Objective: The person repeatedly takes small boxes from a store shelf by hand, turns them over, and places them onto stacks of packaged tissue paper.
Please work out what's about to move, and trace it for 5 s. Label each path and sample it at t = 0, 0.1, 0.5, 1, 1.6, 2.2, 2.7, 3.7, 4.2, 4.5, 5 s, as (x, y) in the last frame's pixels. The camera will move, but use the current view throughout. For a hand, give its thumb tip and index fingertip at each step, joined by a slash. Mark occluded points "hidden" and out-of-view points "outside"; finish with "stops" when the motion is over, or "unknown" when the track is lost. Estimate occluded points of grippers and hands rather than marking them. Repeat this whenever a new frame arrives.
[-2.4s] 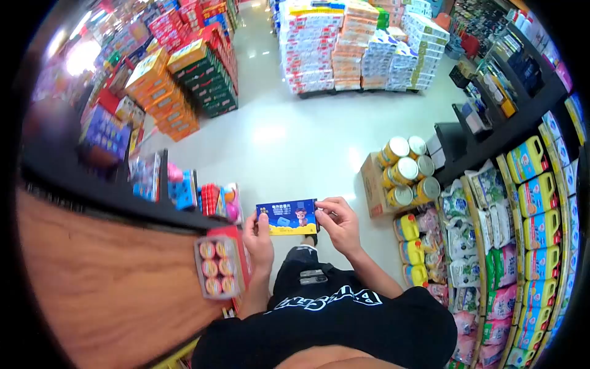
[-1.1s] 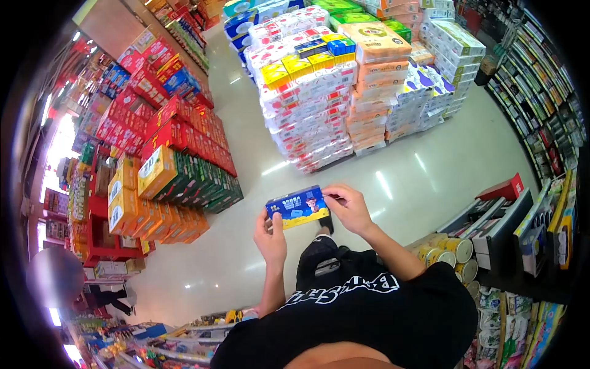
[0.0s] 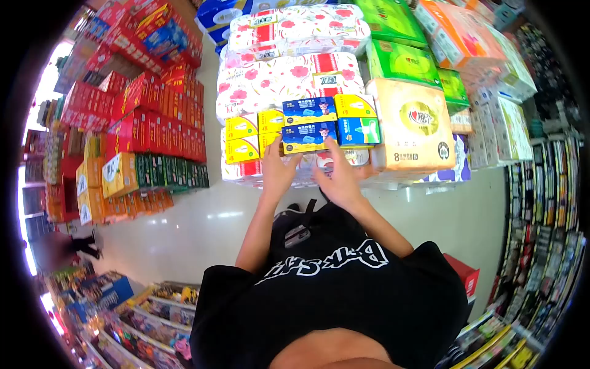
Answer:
left hand: (299, 157)/(280, 138) (301, 155)/(281, 138) (301, 167)/(275, 153) (292, 324)/(279, 319) outside outside outside outside outside outside outside
right hand: (316, 167)/(331, 139) (317, 172)/(326, 142) (318, 187)/(318, 152) (277, 330)/(255, 321) outside outside outside outside outside outside outside

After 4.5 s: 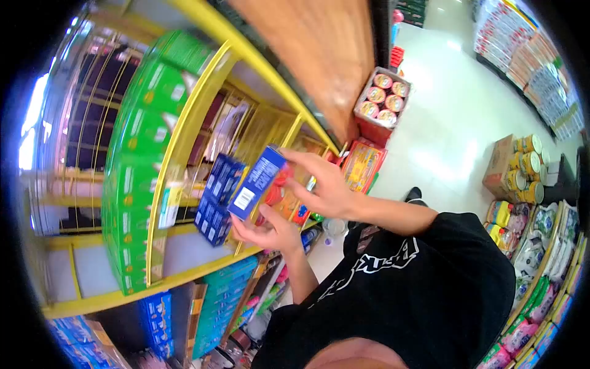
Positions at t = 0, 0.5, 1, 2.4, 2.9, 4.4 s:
small blue and yellow box: (257, 183) (513, 109) (526, 76) hidden hidden hidden
left hand: (264, 204)/(231, 211) (498, 123)/(490, 97) (512, 76)/(508, 59) (508, 5)/outside unknown
right hand: (294, 180)/(289, 155) (531, 128)/(543, 125) (538, 90)/(543, 89) unknown

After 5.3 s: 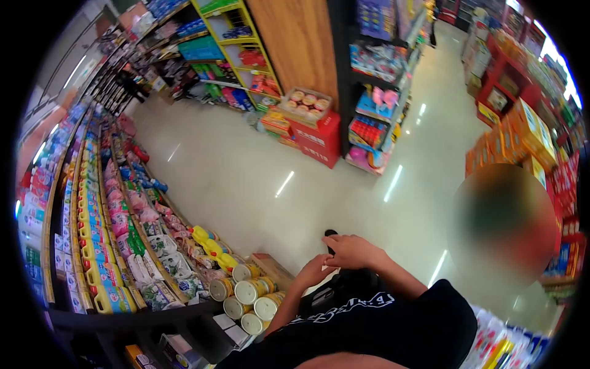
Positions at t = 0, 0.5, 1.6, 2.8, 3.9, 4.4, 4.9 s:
small blue and yellow box: hidden (229, 34) (229, 34) (228, 30) (186, 88) (241, 105) (351, 204)
left hand: (334, 268)/(331, 258) (271, 194)/(264, 191) (217, 91)/(218, 93) (223, 33)/(222, 30) (192, 89)/(199, 72) (246, 106)/(252, 89) (353, 188)/(375, 188)
right hand: (329, 263)/(328, 240) (276, 173)/(277, 162) (219, 74)/(224, 72) (228, 34)/(231, 33) (175, 99)/(170, 100) (219, 125)/(217, 127) (329, 226)/(333, 231)

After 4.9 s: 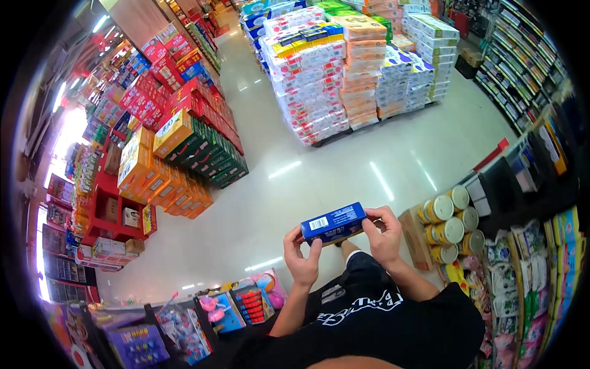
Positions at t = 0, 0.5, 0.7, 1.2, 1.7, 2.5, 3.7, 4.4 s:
small blue and yellow box: (334, 224) (290, 83) (287, 72) (287, 39) (290, 33) (291, 32) hidden hidden
left hand: (319, 242)/(302, 226) (277, 113)/(266, 99) (276, 93)/(268, 85) (281, 50)/(277, 52) (290, 43)/(283, 45) (299, 71)/(287, 76) (362, 292)/(358, 303) outside
right hand: (365, 219)/(365, 212) (312, 90)/(311, 84) (305, 78)/(306, 72) (297, 46)/(302, 40) (300, 39)/(299, 34) (298, 52)/(294, 49) (356, 288)/(347, 299) outside

